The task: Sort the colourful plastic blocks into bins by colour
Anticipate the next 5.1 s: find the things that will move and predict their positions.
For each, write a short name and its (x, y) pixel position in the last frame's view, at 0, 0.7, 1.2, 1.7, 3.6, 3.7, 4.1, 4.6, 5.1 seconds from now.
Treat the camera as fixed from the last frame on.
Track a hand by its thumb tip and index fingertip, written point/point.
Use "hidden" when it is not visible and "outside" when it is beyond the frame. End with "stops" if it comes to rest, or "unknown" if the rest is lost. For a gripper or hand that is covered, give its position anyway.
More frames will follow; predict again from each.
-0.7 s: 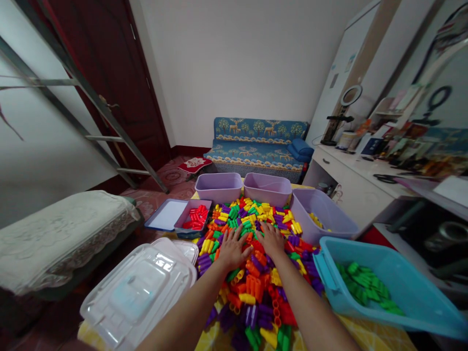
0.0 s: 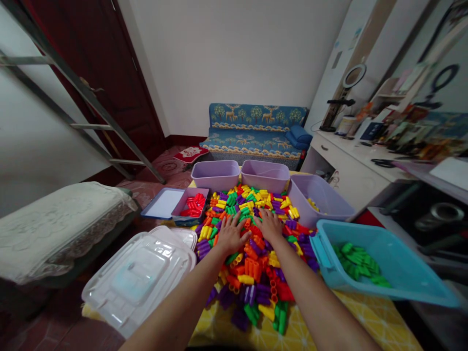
pile of colourful plastic blocks: (252, 246) (252, 246) (252, 246) (254, 237) (256, 234) (256, 234) (255, 230) (255, 223) (254, 222)
green plastic block: (280, 318) (280, 318) (280, 318) (280, 318) (280, 318) (280, 318) (258, 284) hidden hidden
left hand: (250, 233)/(248, 220) (244, 229)/(245, 216) (232, 327)/(231, 281) (250, 300)/(252, 265) (206, 312)/(213, 283) (208, 309)/(213, 278) (227, 282)/(230, 253) (237, 233)/(234, 216) (232, 221)/(233, 208)
right hand: (256, 217)/(260, 209) (274, 232)/(274, 218) (271, 333)/(289, 296) (269, 296)/(259, 264) (283, 335)/(285, 305) (284, 334)/(293, 300) (252, 278)/(261, 254) (247, 222)/(252, 201) (273, 242)/(278, 225)

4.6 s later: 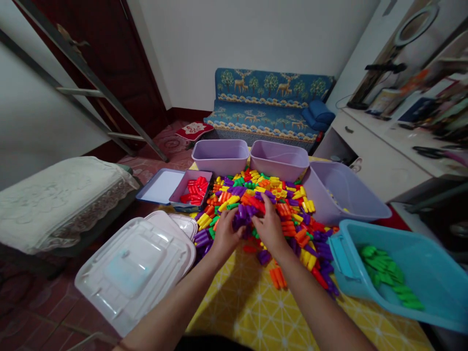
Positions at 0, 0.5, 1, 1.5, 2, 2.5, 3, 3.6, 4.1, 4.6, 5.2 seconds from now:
green plastic block: hidden hidden hidden hidden hidden (278, 228) (263, 241) (340, 239) hidden hidden hidden
left hand: (243, 227)/(241, 208) (238, 214)/(240, 198) (254, 226)/(255, 207) stops
right hand: (256, 216)/(262, 192) (286, 243)/(294, 225) (270, 224)/(277, 211) (269, 223)/(275, 213) (270, 223)/(274, 213) (270, 229)/(273, 220) (260, 247)/(256, 245) (344, 252)/(344, 248) (323, 253)/(321, 242) (264, 245)/(269, 229) (272, 225)/(278, 214)

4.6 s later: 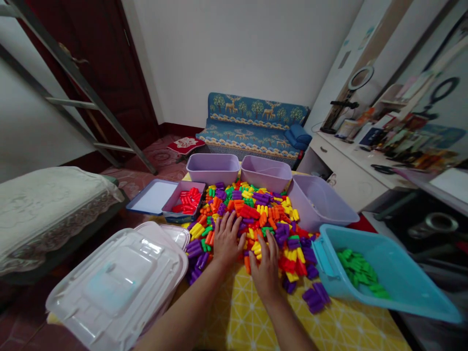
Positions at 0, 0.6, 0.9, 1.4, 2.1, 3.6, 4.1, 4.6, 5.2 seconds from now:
right hand: (256, 251)/(259, 235) (262, 231)/(268, 221) (264, 235)/(265, 224) (262, 216)/(260, 207) (280, 219)/(281, 217) (280, 265)/(298, 251) (261, 214)/(268, 206) (304, 310)/(317, 291) (258, 235)/(268, 220)

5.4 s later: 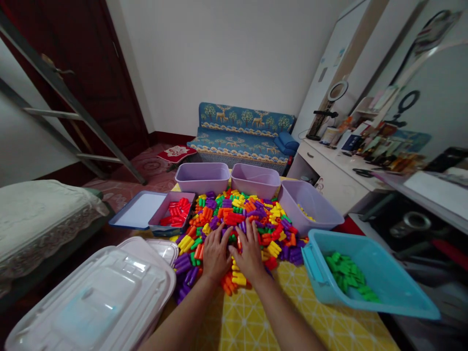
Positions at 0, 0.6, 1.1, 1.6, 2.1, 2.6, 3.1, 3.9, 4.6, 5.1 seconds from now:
green plastic block: hidden hidden hidden (237, 234) (241, 233) (264, 232) (300, 229) hidden hidden hidden
right hand: (234, 244)/(238, 226) (260, 250)/(265, 236) (237, 235)/(239, 222) (236, 237)/(240, 227) (240, 235)/(244, 230) (258, 235)/(258, 228) (304, 230)/(298, 230) (299, 236)/(296, 233) (237, 242)/(235, 230) (238, 239)/(237, 232)

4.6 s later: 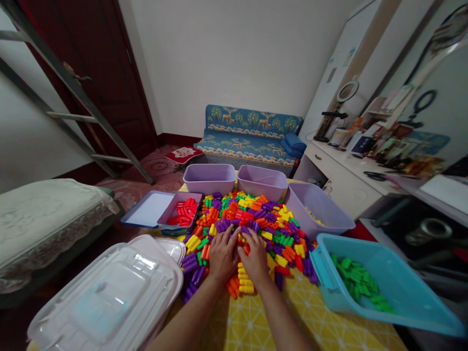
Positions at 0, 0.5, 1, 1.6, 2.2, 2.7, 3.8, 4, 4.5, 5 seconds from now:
purple plastic block: (246, 231) (247, 231) (259, 230) (264, 183) hidden hidden hidden hidden hidden hidden
orange plastic block: hidden hidden hidden hidden hidden hidden (252, 238) (252, 237) (268, 230) (257, 229)
left hand: (236, 246)/(240, 228) (239, 242)/(244, 225) (244, 237)/(244, 222) (245, 237)/(244, 222) (243, 241)/(244, 225) stops
right hand: (244, 244)/(241, 232) (244, 241)/(243, 234) (260, 234)/(256, 230) (267, 196)/(271, 190) (282, 255)/(282, 245) (264, 246)/(269, 234) (261, 238)/(258, 235) (257, 230)/(256, 226) (267, 229)/(266, 226) (260, 224)/(261, 228)

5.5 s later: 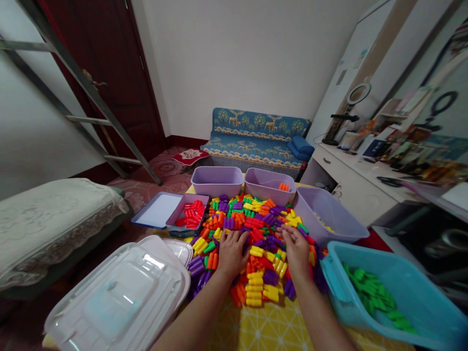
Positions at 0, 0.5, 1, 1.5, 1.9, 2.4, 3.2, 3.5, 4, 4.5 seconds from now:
left hand: (250, 246)/(251, 233) (249, 246)/(251, 234) (250, 245)/(251, 234) (245, 234)/(250, 227) (235, 225)/(244, 215) (239, 215)/(242, 217) (247, 245)/(251, 231) stops
right hand: (284, 229)/(282, 226) (299, 287)/(292, 278) (283, 261)/(276, 246) (281, 262)/(275, 246) stops

